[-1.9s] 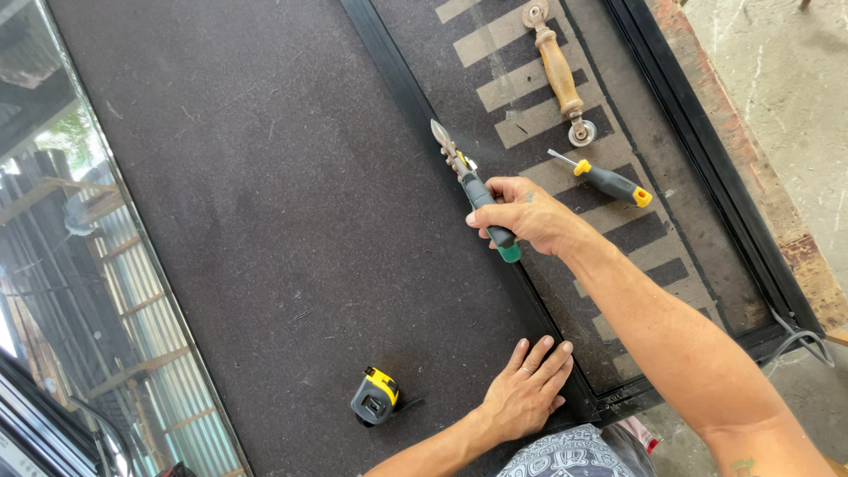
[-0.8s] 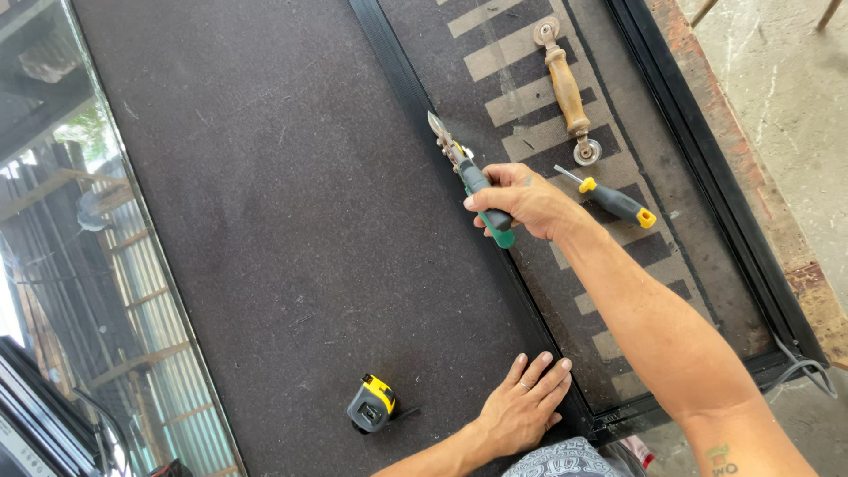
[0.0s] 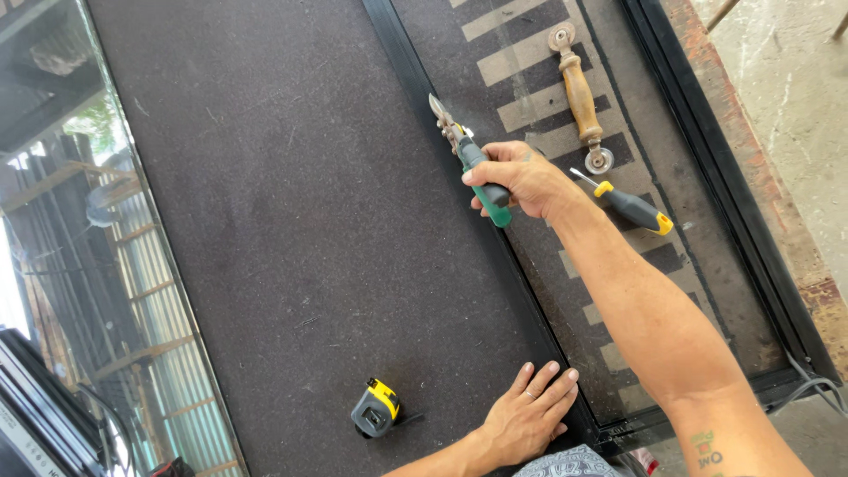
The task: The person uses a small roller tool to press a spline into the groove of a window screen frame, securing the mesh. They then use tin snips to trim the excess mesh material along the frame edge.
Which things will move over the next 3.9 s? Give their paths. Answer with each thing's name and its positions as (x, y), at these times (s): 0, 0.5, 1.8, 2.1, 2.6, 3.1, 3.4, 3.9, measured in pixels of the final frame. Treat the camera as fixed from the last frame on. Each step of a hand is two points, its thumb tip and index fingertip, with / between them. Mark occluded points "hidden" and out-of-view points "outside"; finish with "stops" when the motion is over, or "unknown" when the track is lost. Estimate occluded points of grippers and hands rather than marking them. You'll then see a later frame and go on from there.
tin snips with green and gray handles: (470, 159) (464, 153) (450, 123) (444, 112) (435, 96) (426, 81) (431, 73) (427, 66)
left hand: (562, 432)/(572, 391) (564, 435)/(574, 393) (563, 433)/(571, 395) (567, 432)/(571, 396) (569, 426)/(572, 396) (568, 408)/(570, 393) (571, 408)/(571, 394) (573, 397)/(572, 390)
right hand: (464, 177)/(467, 175) (462, 168)/(465, 165) (450, 134)/(448, 134) (442, 120)/(443, 123) (432, 104)/(433, 110) (423, 86)/(425, 93) (429, 86)/(429, 88) (424, 73)/(426, 78)

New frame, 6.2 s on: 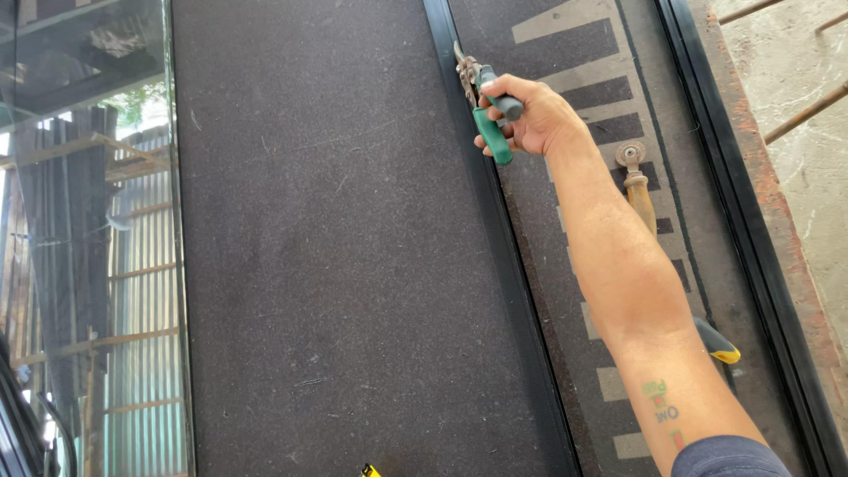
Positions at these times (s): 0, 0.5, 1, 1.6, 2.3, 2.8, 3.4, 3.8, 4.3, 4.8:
tin snips with green and gray handles: (482, 97) (474, 85) (478, 88) (696, 375) outside outside outside outside outside outside
right hand: (487, 89)/(483, 104) (480, 75)/(476, 91) (485, 86)/(478, 95) (774, 472)/(687, 376) outside outside outside outside outside outside

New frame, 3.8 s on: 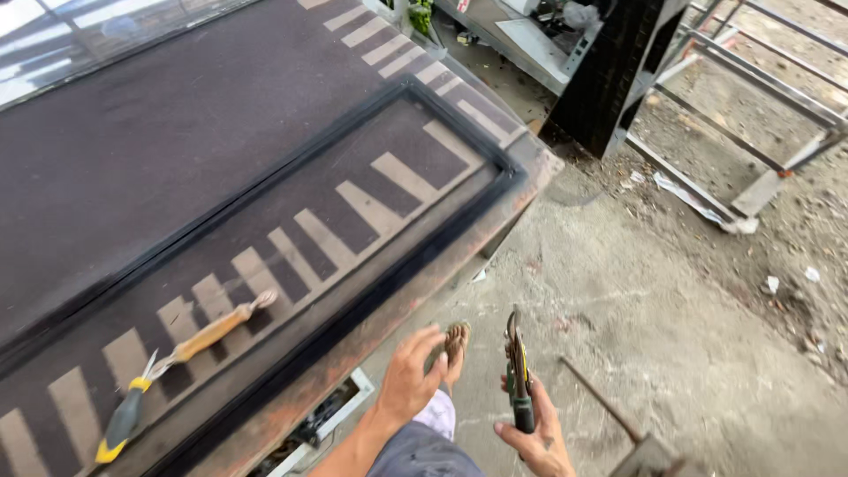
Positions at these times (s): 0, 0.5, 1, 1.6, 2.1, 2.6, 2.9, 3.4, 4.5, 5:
tin snips with green and gray handles: (518, 375) (549, 192) (502, 51) (480, 51) (460, 5) (450, 16) (474, 23) (474, 32) (480, 25) (472, 31)
left hand: (442, 362)/(440, 339) (492, 201)/(460, 182) (496, 146)/(458, 160) (489, 136)/(452, 150) (484, 144)/(448, 160) (435, 79)/(406, 101) (421, 73)/(400, 89) (425, 62)/(397, 94) stops
right hand: (501, 432)/(519, 375) (556, 226)/(548, 189) (519, 127)/(495, 115) (515, 62)/(481, 67) (490, 3)/(457, 23) (480, 3)/(458, 27) outside/(475, 24) (500, 0)/(473, 30) outside/(476, 27) (495, 1)/(469, 34)

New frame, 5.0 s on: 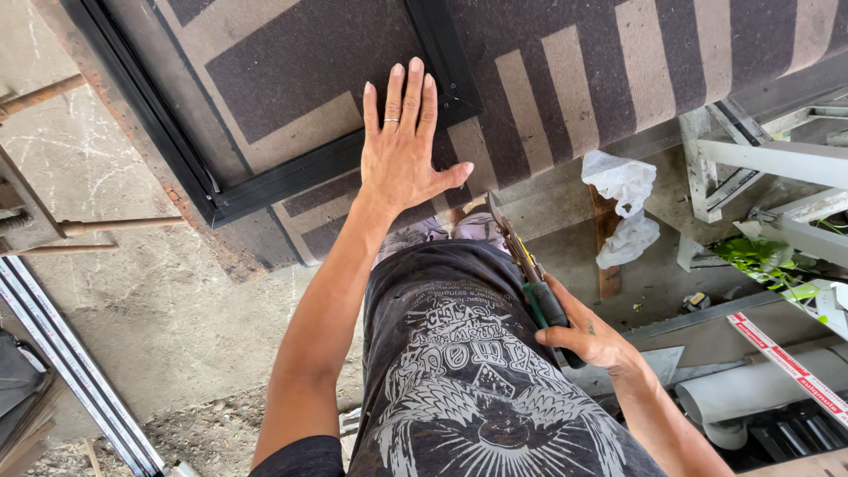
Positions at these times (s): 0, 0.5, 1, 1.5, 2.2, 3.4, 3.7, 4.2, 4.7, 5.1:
right hand: (542, 336)/(541, 275) (541, 340)/(539, 277) (542, 342)/(536, 279) (541, 338)/(536, 276) (547, 338)/(538, 273) (540, 344)/(532, 300) (535, 345)/(530, 299) (531, 341)/(532, 297) (531, 341)/(528, 298) (530, 345)/(525, 304)

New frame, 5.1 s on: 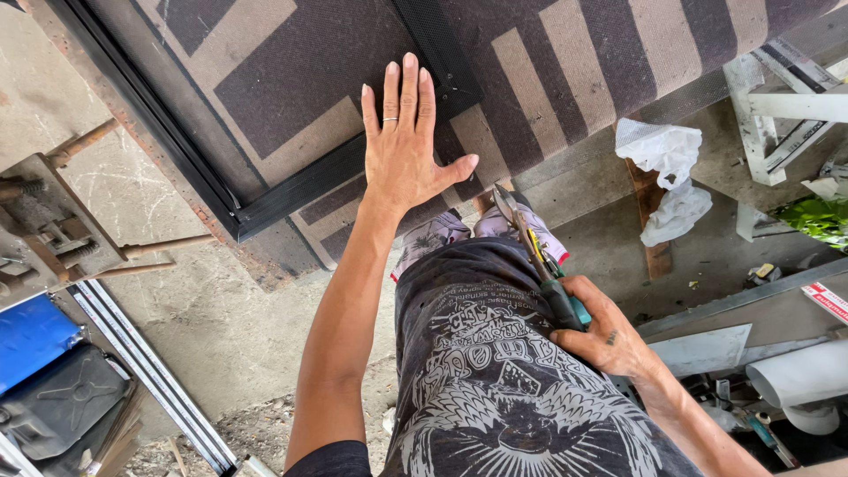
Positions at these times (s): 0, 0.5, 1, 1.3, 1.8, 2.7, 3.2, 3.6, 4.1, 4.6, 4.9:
tin snips with green and gray handles: (547, 273) (547, 273) (542, 275) (544, 276) (542, 272) (539, 270) (531, 256) (525, 242) (523, 222) (521, 215) (516, 213)
left hand: (482, 157)/(421, 72) (482, 157)/(421, 72) (474, 163)/(421, 73) (478, 160)/(421, 75) (480, 160)/(421, 73) (478, 162)/(422, 75) (477, 165)/(421, 77) (459, 148)/(424, 73) (442, 143)/(422, 75) stops
right hand: (556, 335)/(548, 293) (552, 334)/(554, 306) (547, 339)/(548, 302) (549, 335)/(555, 298) (544, 329)/(553, 303) (541, 328)/(543, 296) (536, 319)/(540, 294) (527, 301)/(531, 267) (529, 286)/(532, 254) (525, 271)/(527, 236) (517, 269)/(517, 235)

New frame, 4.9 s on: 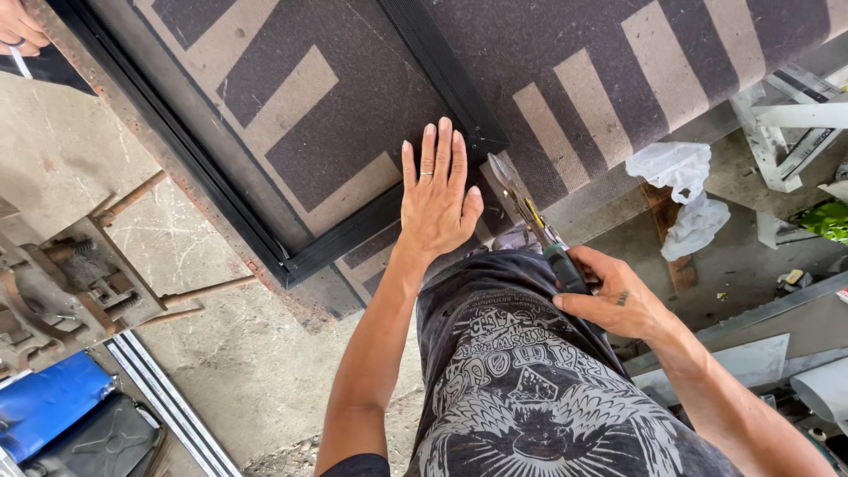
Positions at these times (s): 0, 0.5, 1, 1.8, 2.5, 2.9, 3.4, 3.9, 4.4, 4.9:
tin snips with green and gray handles: (551, 246) (544, 231) (535, 223) (524, 199) (507, 183) (497, 169) (488, 155) (481, 137) (470, 120) (456, 97)
right hand: (558, 300)/(554, 267) (554, 287)/(549, 253) (544, 278)/(547, 254) (536, 248)/(534, 227) (515, 235)/(525, 227) (504, 219)/(511, 207) (496, 203)/(495, 181) (489, 189)/(489, 166) (480, 169)/(479, 147) (461, 143)/(464, 121)

